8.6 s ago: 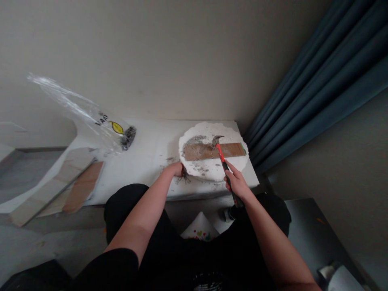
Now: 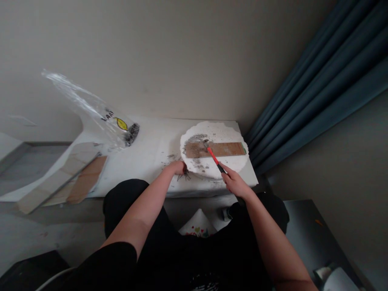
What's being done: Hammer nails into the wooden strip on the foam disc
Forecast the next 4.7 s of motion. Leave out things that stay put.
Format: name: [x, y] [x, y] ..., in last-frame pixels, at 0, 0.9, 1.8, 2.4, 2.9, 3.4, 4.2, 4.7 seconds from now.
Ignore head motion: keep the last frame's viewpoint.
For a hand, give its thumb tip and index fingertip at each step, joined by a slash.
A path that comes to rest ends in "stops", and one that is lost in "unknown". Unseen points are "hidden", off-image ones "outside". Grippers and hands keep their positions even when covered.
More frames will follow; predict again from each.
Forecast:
red and black claw hammer: [216, 162] [224, 157] [224, 157] [224, 157] [219, 156] stops
left hand: [183, 176]/[186, 172] [202, 145]/[203, 143] [206, 149]/[206, 147] [206, 149]/[207, 148] [206, 150]/[204, 144] stops
right hand: [220, 174]/[218, 163] [226, 170]/[225, 160] [227, 170]/[225, 160] [227, 170]/[225, 160] [225, 170]/[222, 158] stops

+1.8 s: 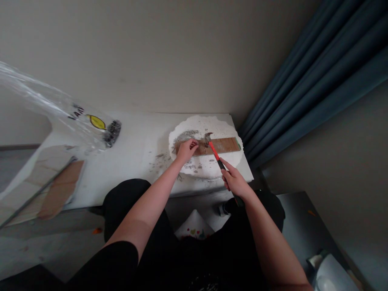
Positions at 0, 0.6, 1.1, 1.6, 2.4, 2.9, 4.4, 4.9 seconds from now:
small metal nail: [199, 143] [199, 143] [197, 143] [197, 142] [196, 144] [196, 142] [196, 142] [186, 135]
left hand: [197, 147]/[197, 144] [198, 147]/[198, 145] [198, 148]/[196, 141] [198, 148]/[195, 142] [198, 147]/[195, 141] [198, 148]/[195, 142] [199, 148]/[197, 141] [184, 142]/[184, 134]

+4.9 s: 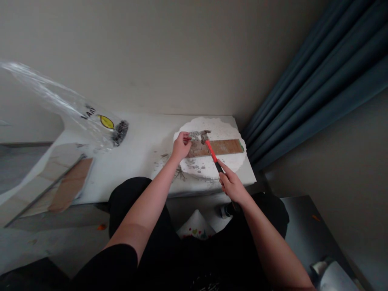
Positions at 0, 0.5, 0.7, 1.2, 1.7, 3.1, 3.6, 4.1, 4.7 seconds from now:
small metal nail: hidden hidden hidden hidden [192, 145] [204, 145] stops
left hand: [188, 143]/[189, 135] [172, 152]/[172, 148] [173, 172]/[175, 168] [177, 171]/[177, 167] [190, 148]/[191, 148] [202, 148]/[204, 145] [202, 148]/[203, 145] [202, 148]/[203, 146] [202, 148]/[201, 142]

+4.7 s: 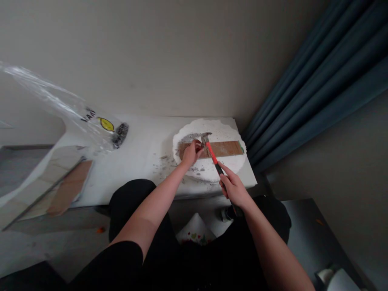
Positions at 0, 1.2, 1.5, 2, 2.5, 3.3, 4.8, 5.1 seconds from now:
red and black claw hammer: [215, 159] [215, 159] [215, 158] [213, 161] [215, 161] [218, 161] [218, 161] [226, 160]
small metal nail: [201, 145] [201, 146] [201, 144] [199, 144] [192, 138] hidden hidden hidden
left hand: [203, 150]/[201, 143] [202, 151]/[201, 142] [202, 151]/[202, 141] [197, 150]/[199, 139] [190, 144]/[191, 135] [174, 167]/[174, 166] [194, 137]/[190, 138] [199, 142]/[197, 142]

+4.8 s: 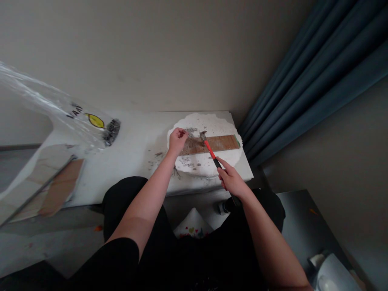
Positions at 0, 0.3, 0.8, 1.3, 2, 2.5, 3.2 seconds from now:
red and black claw hammer: [213, 156] [222, 155] [221, 154] [221, 154] [213, 154] stops
small metal nail: [187, 133] [194, 137] [200, 141] stops
left hand: [188, 133]/[185, 134] [193, 138]/[191, 138] [199, 144]/[198, 144] [199, 144]/[199, 143] [199, 145]/[197, 139] [199, 146]/[197, 138] [199, 145]/[198, 143]

